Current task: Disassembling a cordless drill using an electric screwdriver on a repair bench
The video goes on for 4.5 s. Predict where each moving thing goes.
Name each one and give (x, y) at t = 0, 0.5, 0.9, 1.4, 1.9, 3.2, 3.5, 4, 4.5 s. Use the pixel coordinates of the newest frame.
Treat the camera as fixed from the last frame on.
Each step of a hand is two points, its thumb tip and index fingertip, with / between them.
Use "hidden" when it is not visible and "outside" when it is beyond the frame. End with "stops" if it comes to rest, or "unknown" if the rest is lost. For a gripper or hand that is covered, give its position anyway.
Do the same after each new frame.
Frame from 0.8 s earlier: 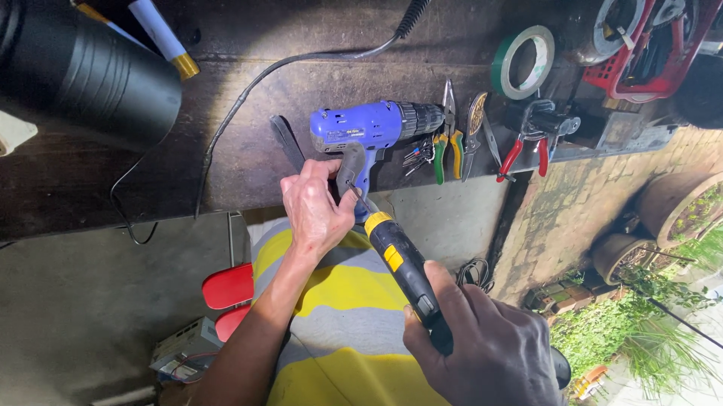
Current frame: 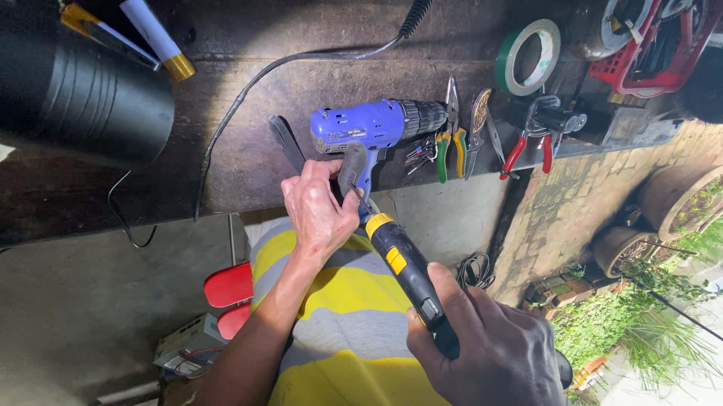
blue cordless drill: (365, 135) (365, 135) (364, 135) (364, 134) (365, 134) (406, 209) (409, 206) (361, 144) (360, 162)
black and yellow electric screwdriver: (411, 270) (414, 266) (409, 263) (408, 261) (408, 261) (359, 214) (318, 188) hidden hidden
left hand: (354, 194)/(341, 169) (354, 191)/(340, 167) (354, 192)/(340, 167) (353, 192)/(339, 167) (354, 192)/(341, 167) (390, 233)/(396, 217) (388, 229)/(393, 210) (363, 163)/(340, 124) (366, 193)/(351, 147)
right hand: (420, 306)/(432, 265) (424, 302)/(434, 261) (426, 298)/(432, 258) (424, 295)/(430, 257) (421, 297)/(431, 255) (372, 219)/(355, 221) (356, 165)/(336, 161) (302, 170)/(302, 182) (359, 214)/(360, 221)

